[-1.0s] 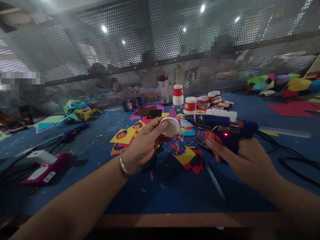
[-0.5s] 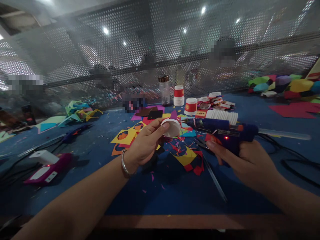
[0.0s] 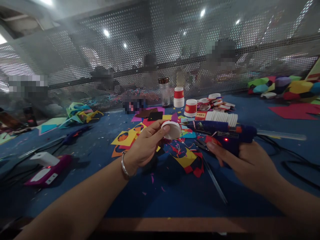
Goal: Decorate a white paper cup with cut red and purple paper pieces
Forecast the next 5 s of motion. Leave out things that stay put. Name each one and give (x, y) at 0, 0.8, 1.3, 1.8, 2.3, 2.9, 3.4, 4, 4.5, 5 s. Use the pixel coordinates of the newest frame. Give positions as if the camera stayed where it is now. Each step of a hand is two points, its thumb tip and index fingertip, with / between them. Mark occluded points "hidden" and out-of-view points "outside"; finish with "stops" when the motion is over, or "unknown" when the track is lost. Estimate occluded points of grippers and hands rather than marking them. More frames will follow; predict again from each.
white paper cup base with red and purple paper: (171, 130) (172, 130) (171, 130) (171, 130) (170, 128) (167, 125) (165, 130) (173, 159) stops
blue hot glue gun with orange trigger: (228, 135) (229, 135) (230, 135) (230, 136) (229, 135) (234, 133) (281, 115) (276, 128) (262, 125) (259, 133)
left hand: (174, 126)/(174, 127) (175, 126)/(175, 127) (173, 126)/(174, 127) (173, 126)/(174, 127) (173, 124)/(173, 125) (168, 120)/(168, 119) (171, 127)/(168, 128) (171, 142)/(170, 134) (180, 170)/(179, 149) (179, 167)/(178, 147)
right hand: (206, 142)/(224, 166) (208, 142)/(226, 167) (208, 142)/(227, 166) (209, 142)/(225, 166) (209, 142)/(228, 167) (211, 141)/(225, 165) (250, 119)/(259, 144) (255, 133)/(274, 150) (248, 128)/(266, 145) (241, 133)/(247, 136)

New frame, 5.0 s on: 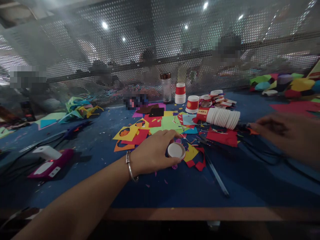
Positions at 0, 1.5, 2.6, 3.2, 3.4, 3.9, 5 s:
white paper cup base with red and purple paper: (176, 151) (185, 134) (178, 130) (179, 132) (187, 135) (197, 143) (183, 129)
left hand: (182, 161)/(181, 142) (184, 143)/(188, 122) (183, 135)/(175, 129) (181, 135)/(173, 129) (178, 138)/(181, 135) (183, 144)/(196, 146) (179, 130)/(173, 126)
right hand: (244, 129)/(249, 132) (188, 135)/(191, 136) (212, 124)/(219, 131) (257, 125)/(263, 131) (251, 125)/(255, 137) (199, 144)/(206, 151) (255, 131)/(267, 139)

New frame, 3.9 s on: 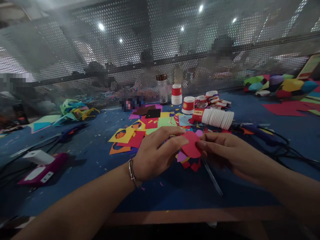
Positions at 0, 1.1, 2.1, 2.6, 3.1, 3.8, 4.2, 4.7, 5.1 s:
white paper cup base with red and purple paper: (191, 145) (178, 130) (178, 133) (179, 135) (179, 134) (181, 137) stops
blue hot glue gun with orange trigger: (258, 131) (257, 129) hidden hidden (247, 111) (225, 128) stops
left hand: (178, 146)/(190, 147) (174, 131)/(168, 128) (175, 136)/(171, 133) (175, 139)/(170, 134) (180, 138)/(171, 134) (185, 139)/(172, 135) (184, 139)/(172, 136) (183, 139)/(172, 136) (181, 139)/(172, 136)
right hand: (193, 145)/(200, 152) (248, 131)/(260, 138) unknown

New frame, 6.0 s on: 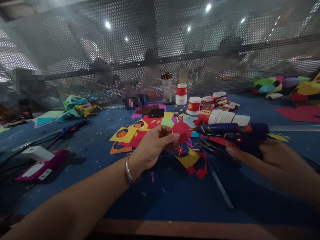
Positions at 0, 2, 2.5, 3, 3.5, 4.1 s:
white paper cup base with red and purple paper: (181, 132) (177, 127) (179, 129) (181, 131) (178, 129) (176, 127)
blue hot glue gun with orange trigger: (241, 134) (280, 131) (304, 129) (271, 140) stops
small red paper cutout: (190, 170) (190, 170) (190, 170) (190, 170) (190, 169) (191, 161)
left hand: (180, 135)/(172, 133) (178, 130)/(169, 130) (180, 132)/(171, 131) (181, 134)/(173, 132) (179, 132)/(170, 130) (176, 129)/(168, 128)
right hand: (227, 146)/(230, 160) (261, 144)/(282, 166) (285, 135)/(287, 152) (248, 149)/(246, 149) (194, 170)/(192, 170) (188, 158)/(187, 159)

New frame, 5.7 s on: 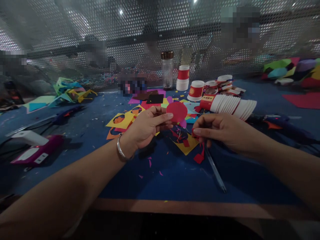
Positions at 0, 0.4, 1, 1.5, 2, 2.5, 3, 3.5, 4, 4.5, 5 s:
white paper cup base with red and purple paper: (177, 112) (180, 115) (193, 132) (195, 136) (196, 136) (197, 137) (189, 126) (190, 128) (192, 127) (196, 130) (200, 129)
small red paper cutout: (194, 134) (200, 119) (201, 117) (196, 122) (198, 121) (198, 123) (193, 113) (194, 115) (195, 114) (194, 114) (199, 114)
left hand: (176, 116)/(167, 113) (180, 120)/(173, 118) (194, 139)/(183, 133) (199, 144)/(184, 138) (200, 146)/(185, 138) (199, 146)/(183, 137) (189, 134)/(178, 127) (193, 135)/(180, 129) (194, 136)/(180, 130) (204, 140)/(184, 135) (206, 138)/(188, 133)
right hand: (188, 135)/(196, 135) (194, 119)/(206, 123) (199, 115)/(212, 122) (189, 123)/(204, 128) (195, 117)/(201, 123) (194, 118)/(201, 124) (200, 118)/(200, 116) (196, 124)/(197, 117) (197, 119)/(203, 115) (199, 116)/(202, 115) (209, 106)/(212, 109)

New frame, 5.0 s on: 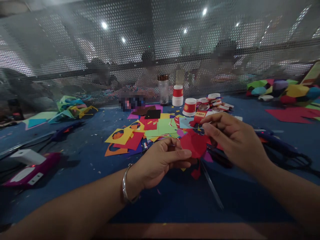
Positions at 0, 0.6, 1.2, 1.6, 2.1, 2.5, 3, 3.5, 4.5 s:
white paper cup base with red and purple paper: (193, 145) (195, 151) (196, 152) (196, 151) (193, 149) (192, 151) (195, 153) (196, 158) (190, 162)
small red paper cutout: (190, 132) (197, 137) (198, 138) (198, 137) (198, 136) (197, 138) (197, 140) (195, 144) (189, 146)
left hand: (198, 154)/(182, 149) (196, 157)/(185, 150) (195, 159)/(183, 152) (196, 157)/(183, 151) (192, 156)/(182, 148) (193, 156)/(184, 149) (196, 159)/(184, 154) (204, 172)/(192, 152) (199, 152)/(186, 152)
right hand: (199, 124)/(202, 127) (192, 131)/(197, 139) (193, 135)/(197, 137) (194, 134)/(197, 136) (197, 132)/(198, 135) (194, 135)/(197, 137) (192, 138)/(196, 138) (191, 141)/(193, 142) (192, 137)/(193, 140)

